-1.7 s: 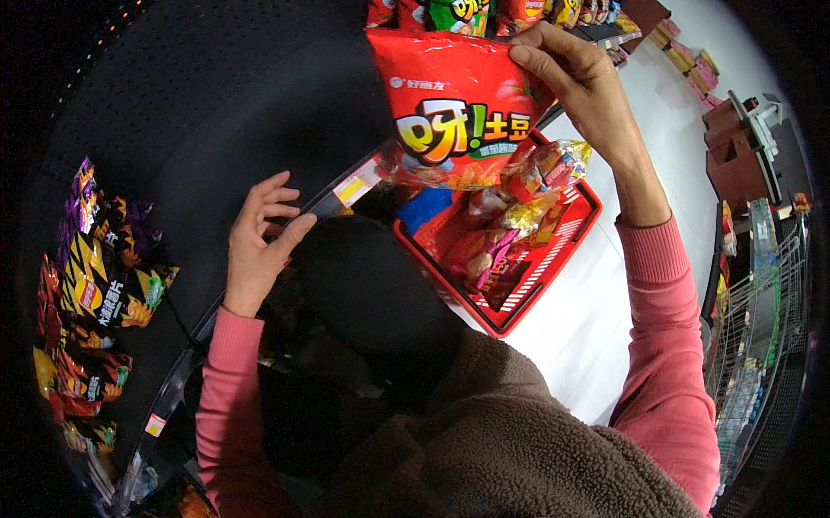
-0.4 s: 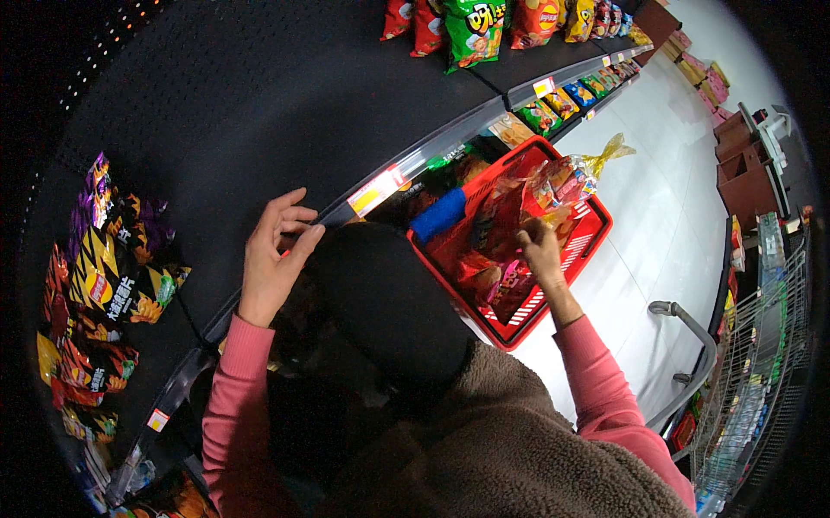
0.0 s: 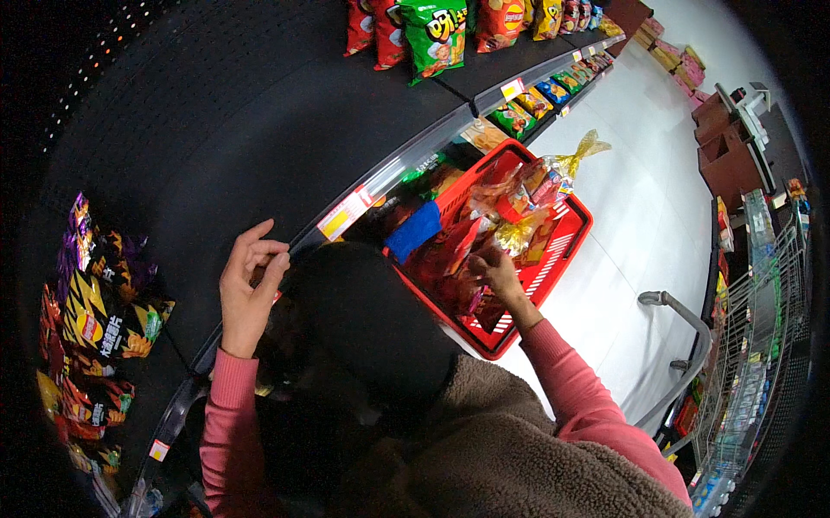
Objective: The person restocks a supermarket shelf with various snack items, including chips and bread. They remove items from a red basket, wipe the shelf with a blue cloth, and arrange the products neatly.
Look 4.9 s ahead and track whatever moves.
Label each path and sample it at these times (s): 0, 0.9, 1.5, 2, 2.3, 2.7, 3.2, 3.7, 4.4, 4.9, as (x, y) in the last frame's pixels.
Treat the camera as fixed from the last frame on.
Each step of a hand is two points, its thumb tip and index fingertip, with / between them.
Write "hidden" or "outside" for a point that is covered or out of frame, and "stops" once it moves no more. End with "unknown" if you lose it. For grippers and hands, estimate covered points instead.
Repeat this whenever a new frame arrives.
red and yellow Lay's chip bag: (521, 253) (551, 240) (554, 205) (228, 174) (197, 178) (199, 161) (171, 138) (172, 134) (170, 134) (159, 138)
left hand: (282, 256)/(272, 222) (275, 255)/(275, 233) (306, 252)/(287, 211) (262, 220)/(223, 180) (226, 215)/(215, 202) (208, 209)/(201, 207) (174, 186)/(159, 181) (188, 187)/(162, 180) (193, 185)/(163, 186) (180, 196)/(189, 188)
right hand: (479, 254)/(480, 249) (576, 230)/(578, 240) (620, 165)/(618, 161) (274, 71)/(279, 80) (219, 85)/(223, 91) (239, 194)/(243, 166) (207, 156)/(208, 134) (215, 145)/(219, 129) (217, 142)/(219, 114) (414, 157)/(403, 144)

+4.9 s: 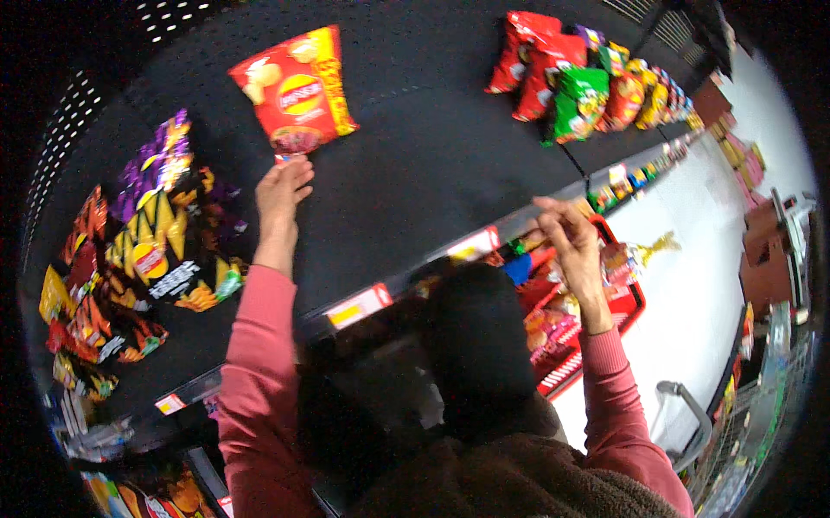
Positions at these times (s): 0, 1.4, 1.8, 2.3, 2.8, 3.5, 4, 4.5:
bright red Orion potato snack bag: hidden (593, 289) (439, 122) (304, 109) (304, 112) (310, 111) (300, 93) (300, 93)
left hand: (292, 163)/(301, 158) (347, 185)/(354, 189) (316, 171)/(319, 166) (290, 169)/(281, 158) (305, 171)/(289, 159) (310, 173)/(293, 164) (295, 176)/(292, 166) (350, 202)/(350, 217)
right hand: (546, 218)/(538, 203) (644, 271)/(645, 264) (528, 60)/(531, 58) (330, 49)/(334, 53) (333, 48)/(362, 10) (349, 153)/(353, 119) (436, 136)/(426, 123) (568, 318)/(562, 317)

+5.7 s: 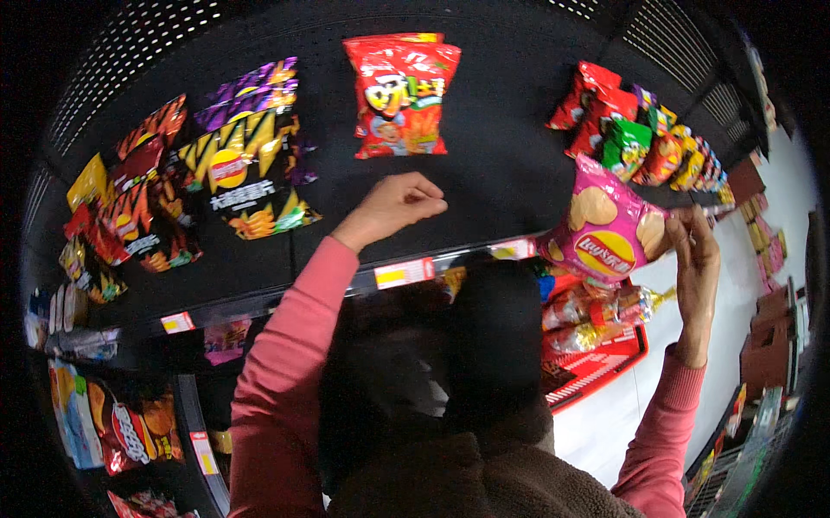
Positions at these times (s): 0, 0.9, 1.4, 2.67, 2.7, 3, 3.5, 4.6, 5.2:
pink Lay's chip bag: (604, 231) (415, 132) (415, 132) (418, 119) stops
left hand: (441, 208)/(438, 198) (398, 184)/(374, 166) (395, 187)/(371, 170) (423, 206)/(423, 211) (429, 212)/(428, 217) (433, 231)/(432, 234) (439, 236)/(438, 238) stops
right hand: (672, 222)/(670, 225) (458, 90)/(455, 87) (442, 176)/(447, 150) (560, 371)/(575, 367) (557, 375)/(572, 372) (531, 377)/(548, 371) (550, 373)/(570, 372) (540, 368)/(546, 374) (552, 358)/(547, 361)

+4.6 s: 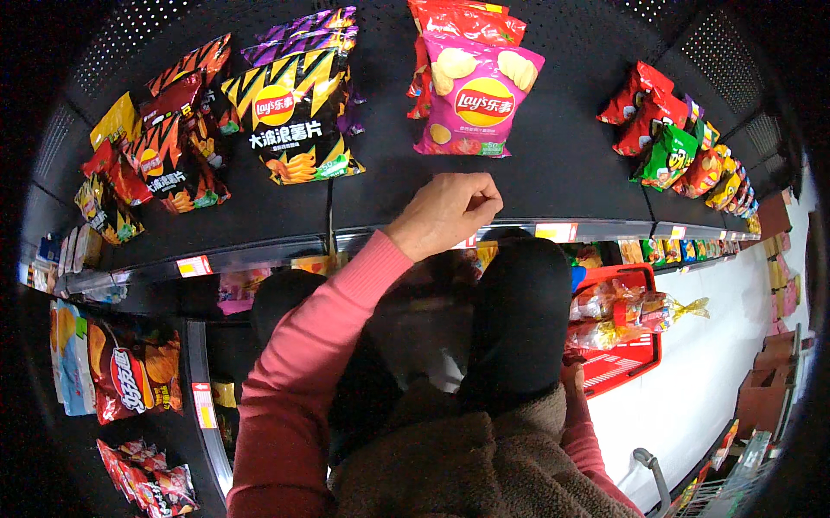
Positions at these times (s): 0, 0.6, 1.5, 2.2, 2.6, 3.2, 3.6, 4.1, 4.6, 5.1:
dark red Orion potato snack bag: hidden hidden (561, 169) (482, 137) stops
red plastic shopping basket: (610, 330) (610, 330) (610, 330) (610, 330) (610, 330) (610, 330) (610, 330) (608, 333) (626, 328) (638, 327)
left hand: (495, 206)/(488, 206) (491, 210)/(485, 208) (477, 205)/(452, 165) (466, 182)/(431, 160) (463, 184)/(433, 163) (462, 189)/(431, 150) (376, 142)/(389, 147) (475, 292)/(466, 275) (466, 304)/(459, 321) (471, 337)/(464, 330)
right hand: (554, 359)/(559, 366) (569, 351)/(563, 353) (620, 151)/(626, 150) (532, 105)/(539, 77) (512, 175)/(527, 149) (523, 175)/(533, 155) (569, 304)/(558, 300) (527, 337)/(529, 323) (563, 335)/(573, 329) (592, 332)/(603, 326)

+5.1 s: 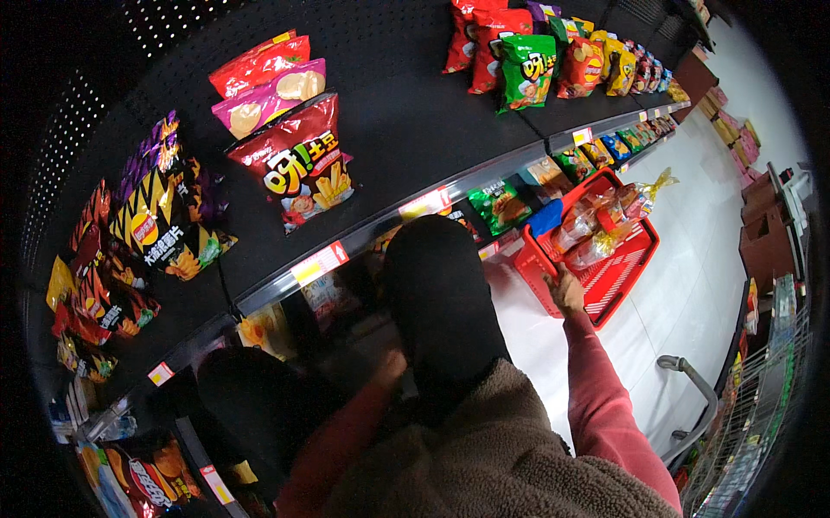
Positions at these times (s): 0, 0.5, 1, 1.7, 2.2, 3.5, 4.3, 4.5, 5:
red plastic shopping basket: (587, 249) (593, 249) (601, 243) (602, 233) stops
left hand: (414, 336)/(411, 330) (468, 338)/(481, 337) (491, 327)/(496, 316) (498, 306)/(498, 298) (499, 287)/(504, 291) (511, 287)/(510, 281) (496, 305)/(488, 301) (495, 310)/(481, 306) (480, 284)/(479, 287)
right hand: (546, 274)/(556, 263) (547, 269)/(560, 261) (558, 285)/(558, 277) (547, 279)/(548, 267) (547, 276)/(548, 263) (547, 278)/(549, 261) (549, 258)/(547, 253) (620, 217)/(615, 218) (635, 170)/(640, 191)

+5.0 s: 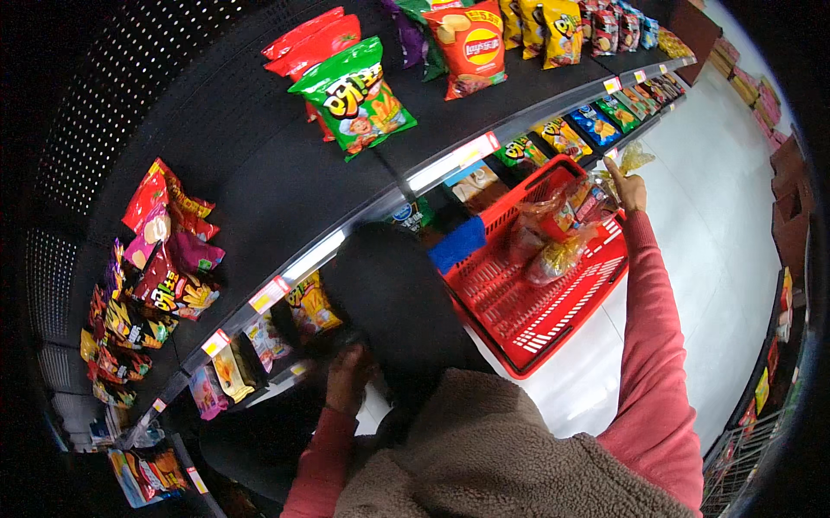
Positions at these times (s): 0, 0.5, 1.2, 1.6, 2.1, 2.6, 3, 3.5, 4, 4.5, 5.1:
large clear jelly bag with gold top: (580, 206) (613, 180) (278, 154) (232, 152) (238, 143) (253, 137) (250, 138) (239, 143) stops
left hand: (353, 350)/(363, 348) (300, 272)/(315, 273) (245, 206)/(251, 202) (230, 195)/(222, 190) (252, 185)/(237, 182) (257, 181)/(243, 177) (255, 178)/(244, 176) (254, 194)/(245, 192) (266, 204)/(279, 203) (260, 211)/(270, 215) (262, 219)/(276, 223)
right hand: (605, 163)/(621, 188) (638, 145)/(641, 142) (305, 46)/(312, 20) (226, 111)/(223, 96) (228, 113)/(227, 99) (294, 131)/(301, 111) (287, 143)/(289, 121) (279, 155)/(277, 142) (526, 241)/(520, 234) (547, 228)/(559, 229) (558, 220)/(567, 222)

